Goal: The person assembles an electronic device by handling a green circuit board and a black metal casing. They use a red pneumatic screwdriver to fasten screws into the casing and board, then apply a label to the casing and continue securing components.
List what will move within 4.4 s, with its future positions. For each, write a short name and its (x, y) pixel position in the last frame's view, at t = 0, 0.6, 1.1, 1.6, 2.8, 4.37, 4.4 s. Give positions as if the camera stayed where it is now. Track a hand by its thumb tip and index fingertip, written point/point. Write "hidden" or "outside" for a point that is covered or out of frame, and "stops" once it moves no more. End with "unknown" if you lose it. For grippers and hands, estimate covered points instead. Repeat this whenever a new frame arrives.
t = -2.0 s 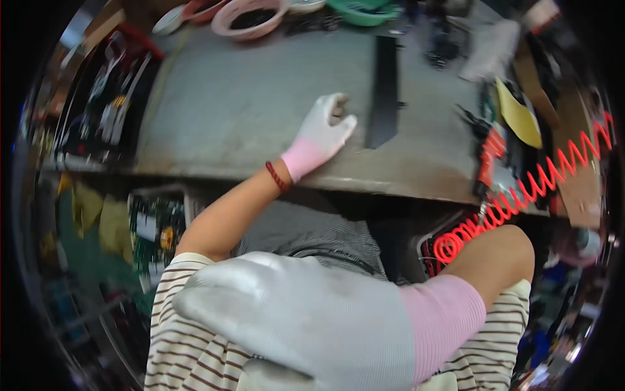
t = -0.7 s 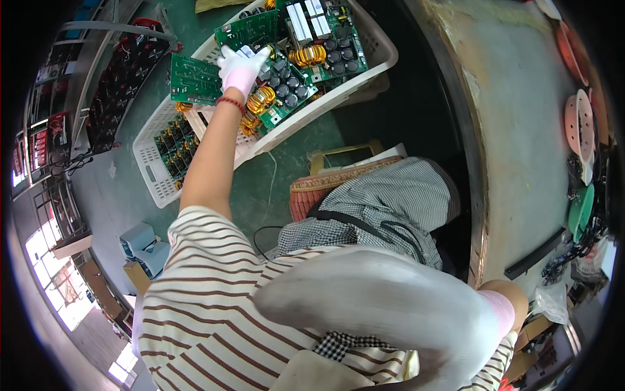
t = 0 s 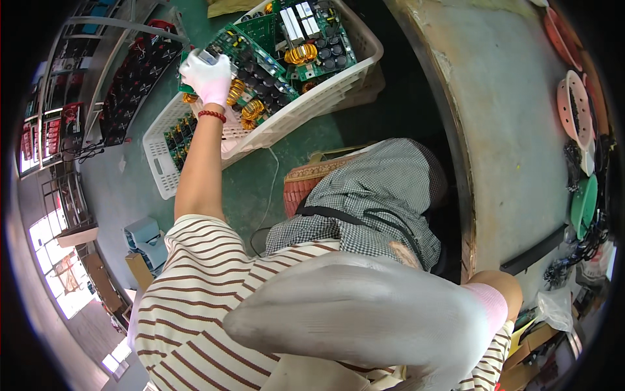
green circuit board with heatsinks: (244, 78) (419, 98) (567, 338) hidden (570, 221) stops
left hand: (222, 57)/(197, 52) (365, 20)/outside (550, 234)/(578, 161) (498, 224)/(538, 178) (506, 233)/(541, 187) (517, 224)/(544, 174) (518, 222)/(543, 171)
right hand: (306, 376)/(240, 323) (414, 217)/(476, 110) (548, 276)/(577, 256) (538, 268)/(565, 252) (582, 159)/(582, 155) (602, 251)/(607, 238) (593, 252)/(599, 237)

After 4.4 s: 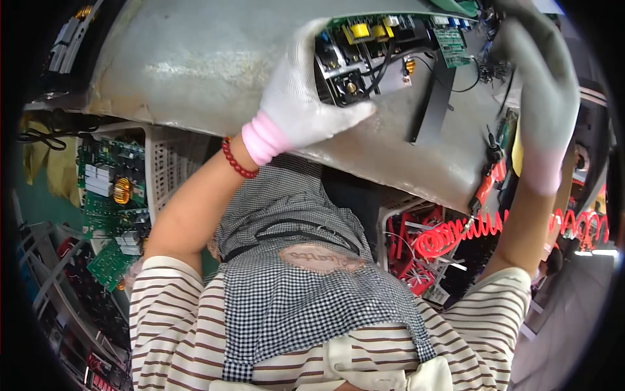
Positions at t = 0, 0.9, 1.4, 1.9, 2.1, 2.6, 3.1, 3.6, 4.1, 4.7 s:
green circuit board with heatsinks: (389, 51) (388, 60) (384, 63) (386, 60) (391, 63) (395, 39) (390, 29) (367, 28) (361, 28) (381, 45)
left hand: (365, 108)/(331, 28) (384, 105)/(357, 11) (385, 106)/(358, 10) (384, 104)/(359, 14) (379, 108)/(359, 19) (379, 97)/(353, 21) (360, 92)/(339, 19) (325, 66)/(297, 8) (321, 74)/(280, 13) (372, 92)/(340, 17)
right hand: (513, 31)/(501, 4) (414, 97)/(411, 80) (416, 97)/(419, 84) (407, 97)/(404, 79) (395, 103)/(396, 85) (390, 87)/(393, 84) (378, 100)/(378, 87) (476, 160)/(496, 94) (413, 121)/(407, 100) (421, 139)/(413, 123)

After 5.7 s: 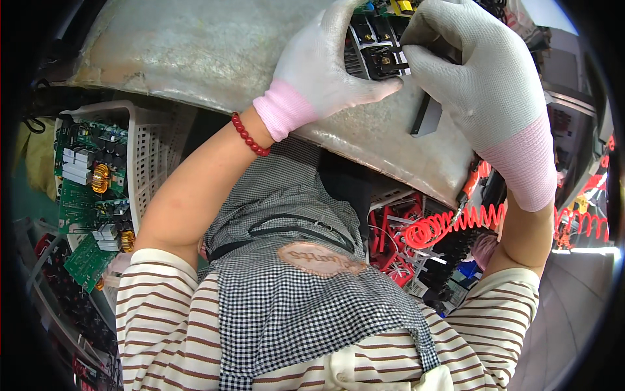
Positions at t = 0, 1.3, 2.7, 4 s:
green circuit board with heatsinks: (386, 29) (372, 43) (413, 15) (397, 10)
left hand: (397, 83)/outside (391, 90)/(376, 19) (353, 66)/(348, 29) (348, 58)/(340, 22)
right hand: (430, 59)/(434, 50) (403, 68)/(414, 56) (318, 35)/(297, 3) (314, 31)/(302, 21)

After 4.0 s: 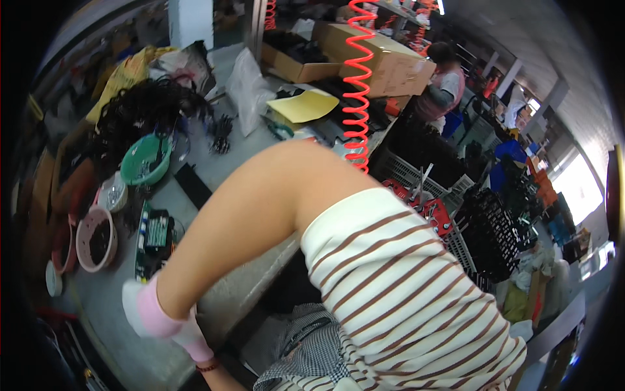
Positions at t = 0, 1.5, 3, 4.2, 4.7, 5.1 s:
green circuit board with heatsinks: (154, 244) (159, 223) (185, 276) (189, 261) (177, 285) (206, 244)
long black metal casing panel: (194, 187) (194, 187) (194, 187) (194, 187) (209, 209) (239, 188)
left hand: (183, 291)/(163, 284) (201, 297)/(167, 284) (169, 304)/(148, 290) (174, 256)/(152, 254) (164, 313)/(155, 294) (201, 269)/(191, 250)
right hand: (163, 316)/(158, 316) (188, 333)/(166, 305) (218, 283)/(203, 256) (239, 288)/(211, 242) (220, 232)/(222, 199) (256, 210)/(256, 180)

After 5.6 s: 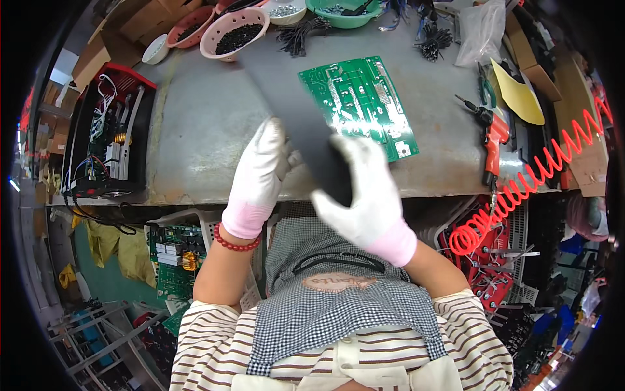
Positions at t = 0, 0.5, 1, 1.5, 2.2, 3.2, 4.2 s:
green circuit board with heatsinks: (359, 109) (359, 114) (372, 113) stops
long black metal casing panel: (301, 122) (299, 135) (278, 130) (289, 131) stops
red pneumatic screwdriver: (496, 130) (496, 130) (496, 130) (496, 130) (496, 130) (490, 129) (488, 195)
left hand: (277, 120)/(293, 112) (293, 110)/(311, 115) (281, 119)/(291, 123) (227, 38)/(226, 29) (234, 35)/(236, 33) (245, 109)/(258, 106) (331, 167)/(338, 159)
right hand: (322, 194)/(343, 134) (400, 119)/(398, 113) (472, 134)/(487, 123) (469, 147)/(494, 135) (468, 143)/(491, 134) (477, 149)/(492, 146) (454, 218)/(436, 223)

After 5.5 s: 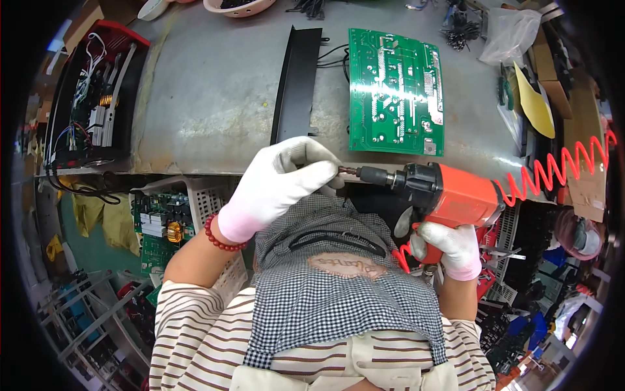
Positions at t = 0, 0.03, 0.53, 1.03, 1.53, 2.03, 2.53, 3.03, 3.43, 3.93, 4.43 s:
long black metal casing panel: (296, 98) (296, 98) (292, 107) (295, 111) (320, 107) (331, 108) (331, 102) (334, 105) (335, 107) (339, 106) (340, 104)
red pneumatic screwdriver: (457, 197) (460, 195) (486, 88) (466, 66) (500, 58) (485, 41) (467, 28) (452, 16) outside (440, 5) (466, 14)
small black screw: (340, 169) (342, 167) (369, 30) (368, 21) (371, 26) (375, 30) (364, 34) (362, 33) (358, 33) (362, 31) (363, 32)
left hand: (334, 167)/(334, 160) (337, 165)/(336, 157) (289, 70)/(270, 65) (300, 62)/(305, 73) (324, 58)/(327, 65) (329, 62)/(337, 68) (328, 62)/(337, 65) (330, 63)/(339, 65) (330, 63)/(340, 64) (333, 59)/(342, 63) (335, 59)/(343, 64)
right hand: (422, 227)/(414, 202) (423, 225)/(415, 200) (469, 95)/(447, 95) (451, 70)/(428, 69) (483, 73)/(471, 70) (460, 55)/(458, 60) (445, 51)/(450, 59) (432, 38)/(436, 49) (414, 21)/(436, 32) (434, 35)/(432, 38) (447, 40)/(452, 58)

